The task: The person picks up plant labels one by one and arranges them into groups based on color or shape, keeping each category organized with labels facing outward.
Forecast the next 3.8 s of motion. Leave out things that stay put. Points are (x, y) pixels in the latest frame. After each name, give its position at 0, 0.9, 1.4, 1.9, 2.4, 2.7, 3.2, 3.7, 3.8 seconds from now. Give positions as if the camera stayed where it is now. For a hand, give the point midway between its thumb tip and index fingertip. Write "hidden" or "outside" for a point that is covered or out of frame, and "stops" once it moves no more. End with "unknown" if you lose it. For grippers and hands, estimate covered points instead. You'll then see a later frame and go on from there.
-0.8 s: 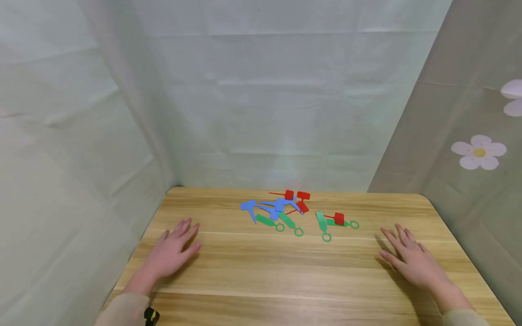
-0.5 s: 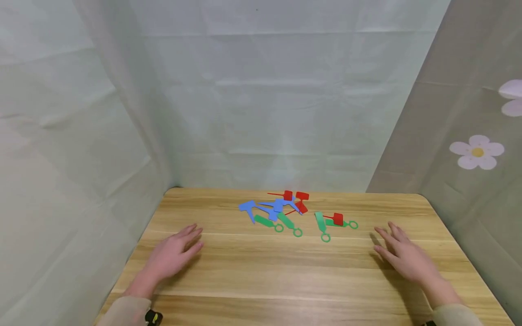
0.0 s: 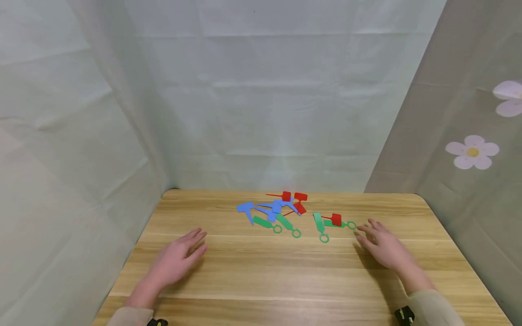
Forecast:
red T-shaped plant label: (335, 220) (335, 220) (336, 219) (336, 219) (340, 219) (344, 218) (346, 210) (324, 210) (317, 211)
left hand: (196, 240) (199, 250) stops
right hand: (348, 233) (334, 218) (330, 217) (330, 219) (335, 222) (337, 223) (339, 216) (319, 216) (311, 217)

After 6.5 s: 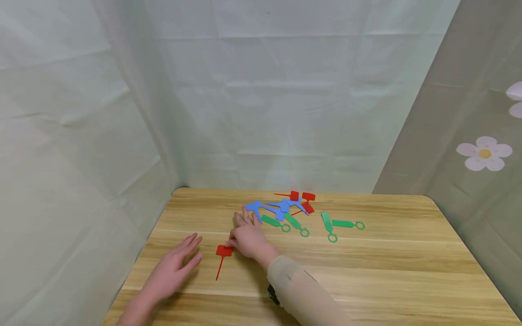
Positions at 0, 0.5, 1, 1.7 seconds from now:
left hand: (192, 247) (198, 250) (211, 255) unknown
right hand: (219, 247) (220, 243) (243, 235) unknown

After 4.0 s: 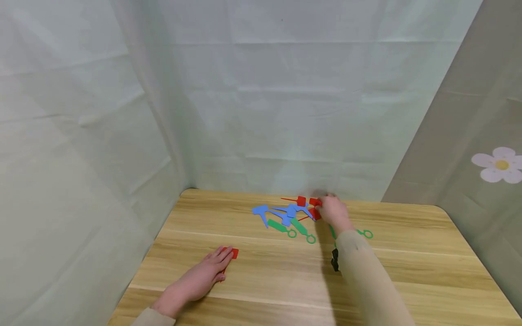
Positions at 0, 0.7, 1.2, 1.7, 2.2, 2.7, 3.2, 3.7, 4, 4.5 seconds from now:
red T-shaped plant label: (315, 202) (315, 203) (316, 203) (316, 204) (317, 204) (316, 203) (317, 205) (319, 205) (313, 208) (309, 214)

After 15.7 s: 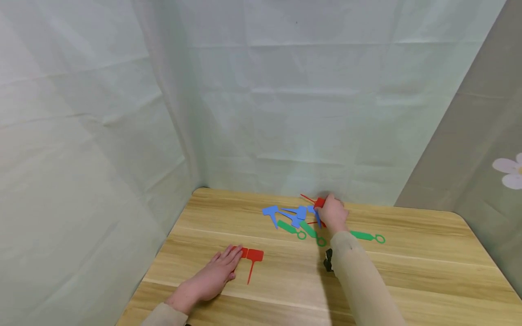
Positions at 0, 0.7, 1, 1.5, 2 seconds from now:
red T-shaped plant label: (320, 203) (314, 201) (314, 200) (309, 204) (300, 209)
right hand: (314, 206) (306, 205) (306, 203) (301, 204) (294, 209)

